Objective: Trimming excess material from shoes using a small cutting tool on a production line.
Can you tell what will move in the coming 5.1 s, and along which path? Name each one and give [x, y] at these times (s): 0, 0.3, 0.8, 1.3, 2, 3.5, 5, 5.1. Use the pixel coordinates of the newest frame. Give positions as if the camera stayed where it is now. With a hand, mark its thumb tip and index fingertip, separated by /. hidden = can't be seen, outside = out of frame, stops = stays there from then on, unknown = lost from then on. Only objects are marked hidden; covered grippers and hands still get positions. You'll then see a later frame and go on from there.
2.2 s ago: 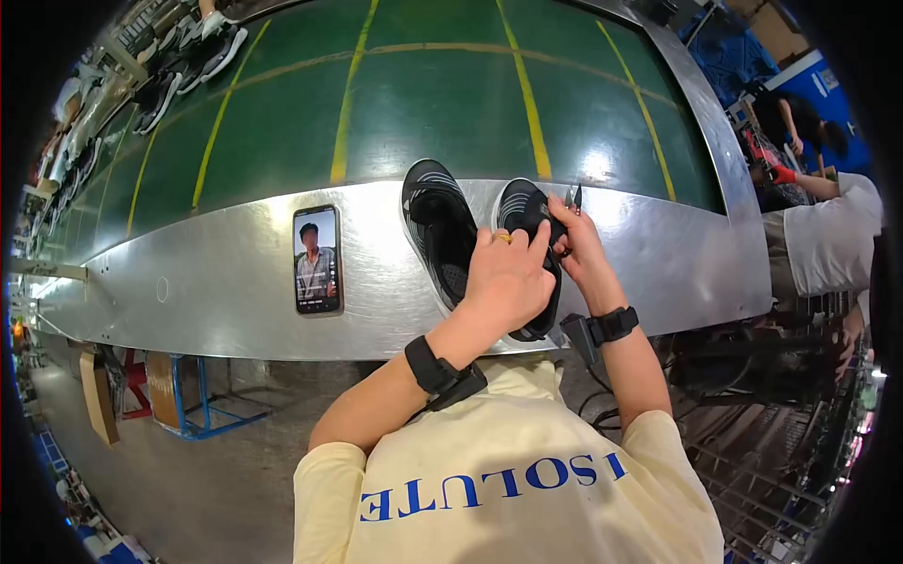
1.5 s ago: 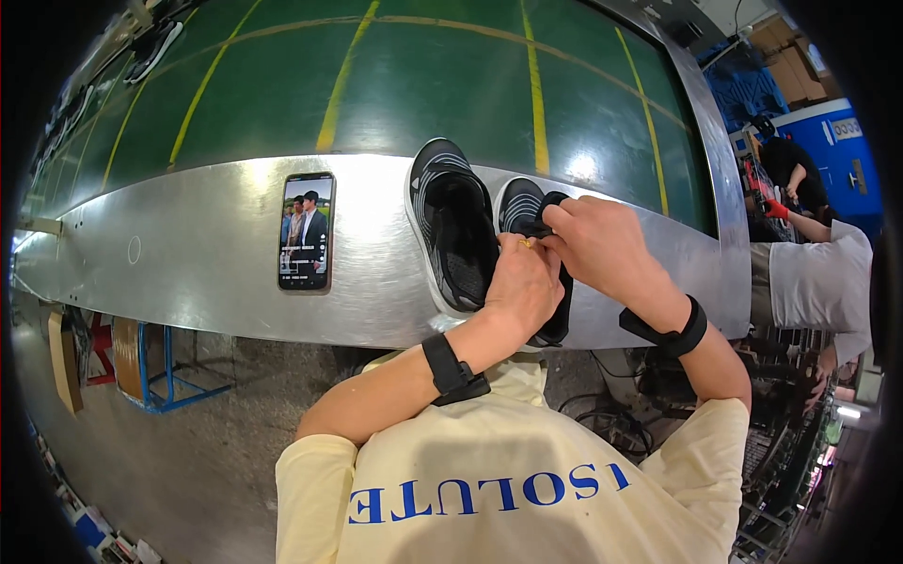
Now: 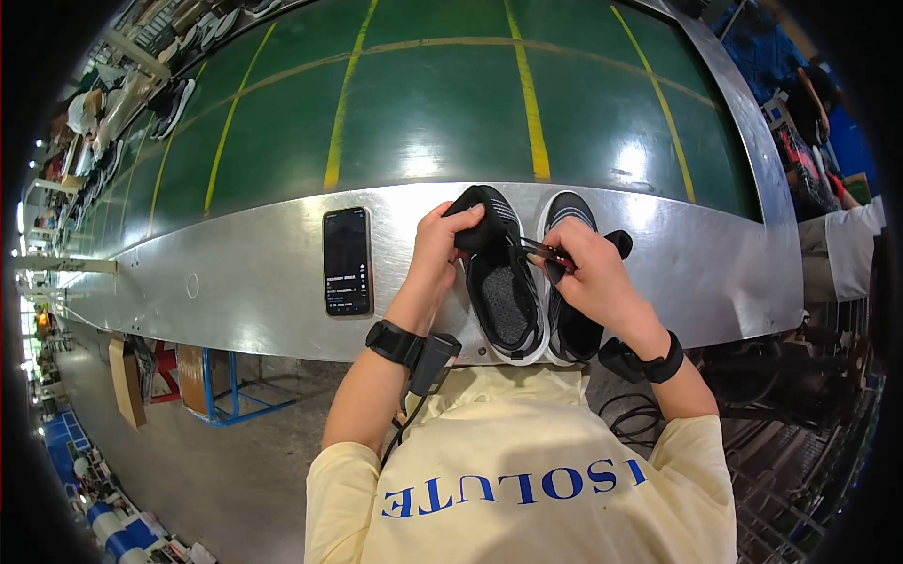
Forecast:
black strap sneaker with white sole: [498, 275] [496, 278] [507, 274] [501, 289] [538, 133] outside stops
black strap sneaker with white sole: [573, 282] [573, 282] [573, 282] [573, 282] [558, 75] outside stops
small black and red thread snips: [543, 252] [564, 250] hidden hidden [604, 259] [620, 261] [646, 267] [646, 268]
left hand: [480, 208]/[478, 205] [473, 202]/[474, 200] [522, 225]/[506, 211] [544, 257]/[553, 219] [336, 279]/[312, 261] [360, 251]/[309, 226] [477, 261]/[467, 228] [478, 259]/[469, 230]
right hand: [544, 259]/[553, 247] [542, 259]/[557, 242] [619, 285]/[620, 282] [642, 294]/[653, 262] [605, 85]/[584, 100] [612, 260]/[631, 237] [622, 273]/[621, 260] [625, 274]/[625, 261]

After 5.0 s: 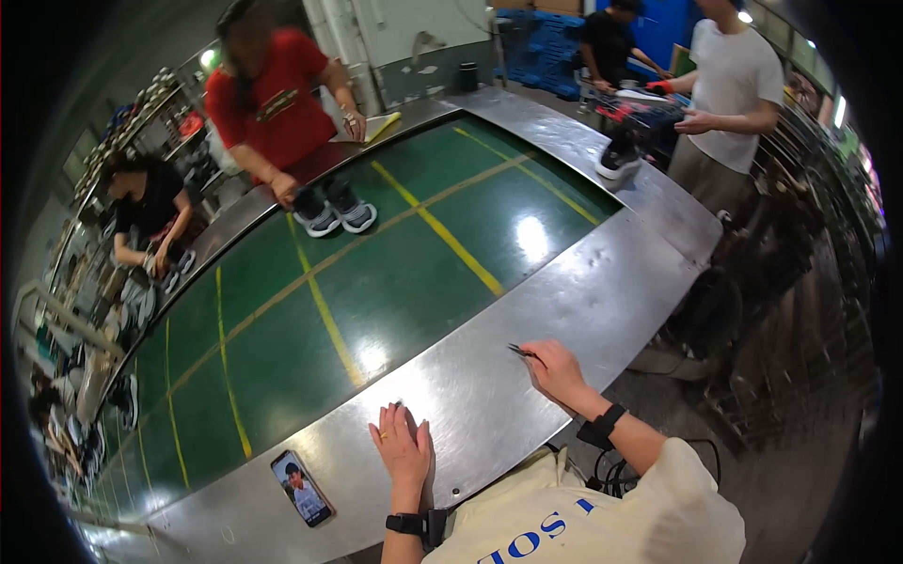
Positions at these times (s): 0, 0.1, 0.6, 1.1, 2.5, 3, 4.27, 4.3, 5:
black strap sneaker with white sole: hidden hidden hidden hidden hidden hidden [516, 219] [516, 219] [496, 234]
black strap sneaker with white sole: hidden hidden hidden hidden hidden hidden [550, 209] [550, 209] [533, 219]
small black and red thread snips: [525, 352] [527, 353] [524, 357] [520, 363] [410, 391] [405, 391] [525, 273] [519, 267] [477, 372]
right hand: [533, 360]/[525, 352] [537, 359]/[529, 350] [541, 357]/[533, 346] [536, 356]/[530, 347] [437, 374]/[431, 371] [420, 380]/[413, 375] [511, 285]/[521, 279] [514, 275]/[522, 266] [510, 252]/[526, 237]

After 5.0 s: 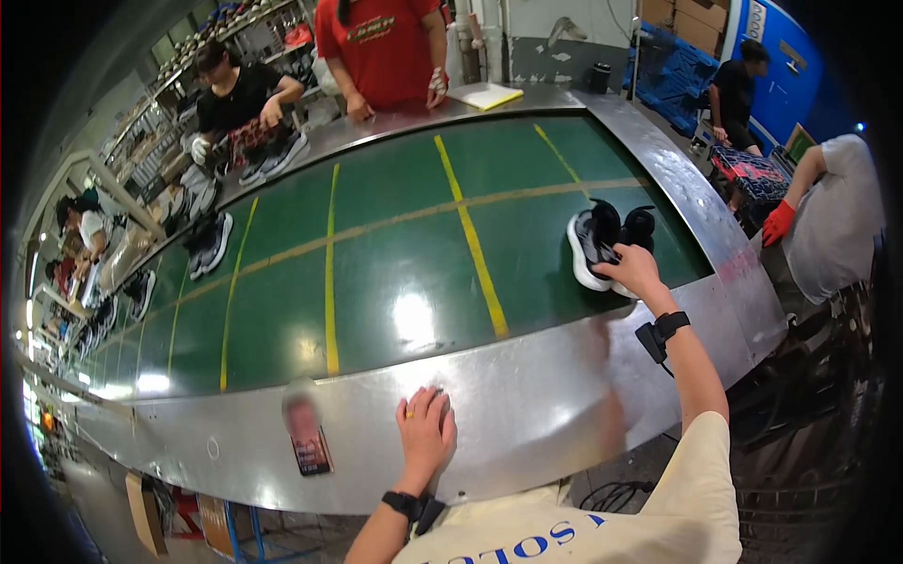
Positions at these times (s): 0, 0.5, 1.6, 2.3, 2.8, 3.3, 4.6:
black strap sneaker with white sole: [590, 247] [431, 401] [415, 446] [404, 408] stops
black strap sneaker with white sole: [632, 247] [477, 379] [465, 379] [478, 390] [477, 398] [493, 401] [492, 417]
small black and red thread snips: [546, 380] [485, 448] [463, 421] [516, 377] [510, 401] [529, 380] [529, 355]
left hand: [448, 415]/[445, 398] [452, 396]/[428, 363] [374, 373]/[376, 369] [490, 365]/[473, 322] [459, 342]/[456, 342] [483, 374]/[467, 341] [468, 432]/[482, 407]
right hand: [596, 269]/[615, 260] [478, 457]/[484, 436] [455, 438]/[462, 409] [495, 392]/[510, 367] [494, 420]/[505, 392] [510, 401]/[519, 374] [519, 352]/[521, 361]

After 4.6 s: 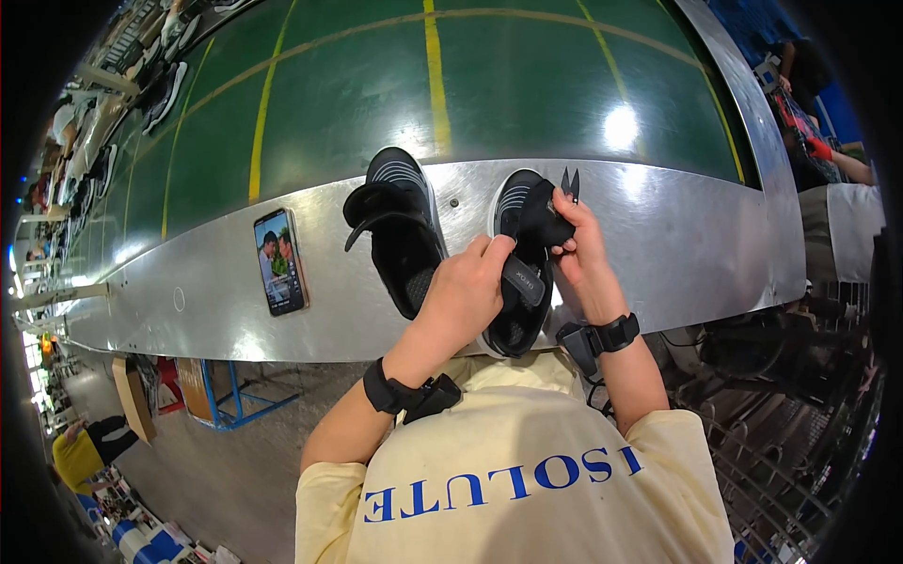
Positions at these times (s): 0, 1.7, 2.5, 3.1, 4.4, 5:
black strap sneaker with white sole: [402, 233] [402, 233] [402, 233] [397, 98] outside outside
black strap sneaker with white sole: [519, 261] [477, 234] [468, 266] [446, 144] outside outside
small black and red thread snips: [570, 195] hidden [607, 218] [628, 239] stops
left hand: [482, 276]/[505, 246] [549, 255]/[533, 229] [473, 282]/[494, 252] [395, 321]/[395, 308] [405, 321]/[408, 312] [404, 318]/[408, 310]
right hand: [558, 188]/[557, 200] [509, 212]/[524, 193] [607, 217]/[614, 200] [454, 98]/[449, 97] [449, 57]/[443, 54] [425, 173]/[420, 176]

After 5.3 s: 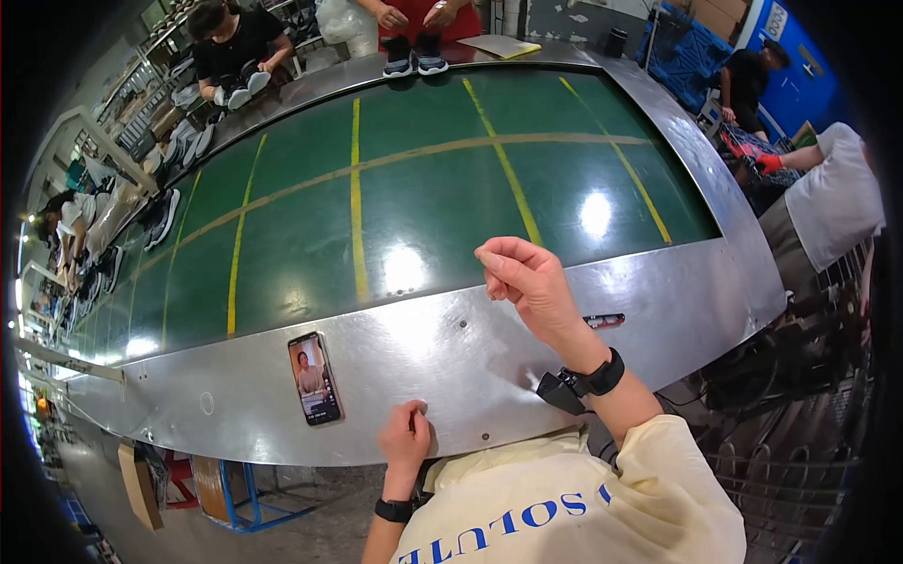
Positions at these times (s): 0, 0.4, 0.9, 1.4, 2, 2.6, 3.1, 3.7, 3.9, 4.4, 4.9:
small black and red thread snips: [602, 321] [602, 321] [602, 321] [602, 321] [602, 321] [602, 321] [602, 321] [563, 320] [511, 351] [457, 389] [484, 405]
left hand: [417, 413]/[420, 406] [421, 389]/[423, 382] [488, 361]/[491, 338] [490, 377]/[477, 353] [502, 399]/[490, 378] [501, 404]/[488, 377] [488, 369]/[464, 363] [492, 368]/[487, 359] [486, 349]/[496, 339] [460, 399]/[457, 370] [493, 419]/[483, 381]
right hand: [490, 260]/[479, 255] [511, 321]/[520, 316] [497, 352]/[509, 345] [498, 365]/[509, 356] [505, 390]/[516, 375] [501, 390]/[511, 379] [512, 335]/[520, 327] [555, 316]/[562, 316] [511, 327]/[508, 327] [503, 375]/[519, 364] [525, 381]/[537, 372]

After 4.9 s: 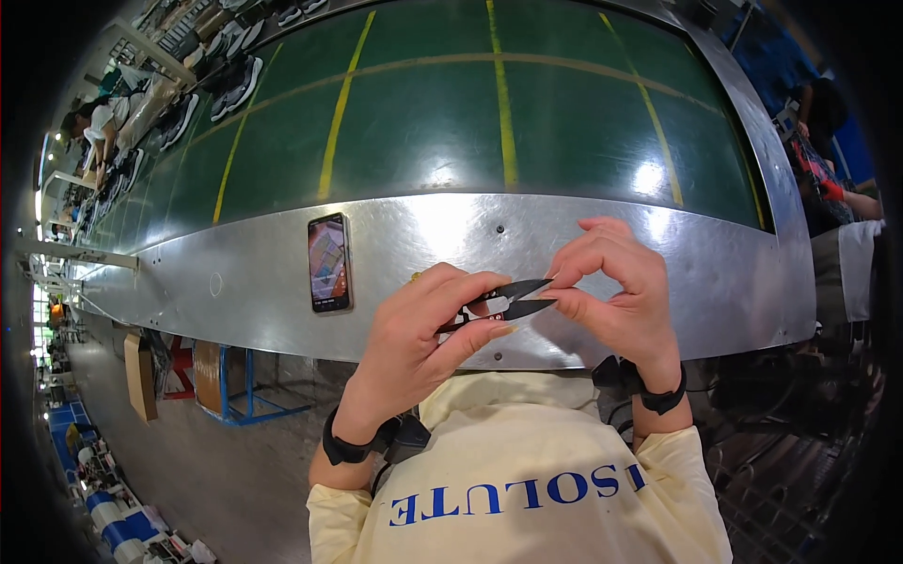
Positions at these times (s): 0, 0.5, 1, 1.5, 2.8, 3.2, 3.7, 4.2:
left hand: [503, 329]/[501, 282] [511, 339]/[512, 293] [512, 346]/[511, 303] [510, 346]/[508, 302] [517, 341]/[513, 299] [522, 329]/[519, 283] [525, 326]/[518, 279] [521, 326]/[510, 280]
right hand: [549, 294]/[566, 286] [551, 297]/[571, 287] [553, 296]/[571, 286] [546, 298]/[561, 287] [538, 296]/[542, 277] [534, 288]/[536, 273] [533, 288]/[538, 274] [532, 292]/[537, 280]

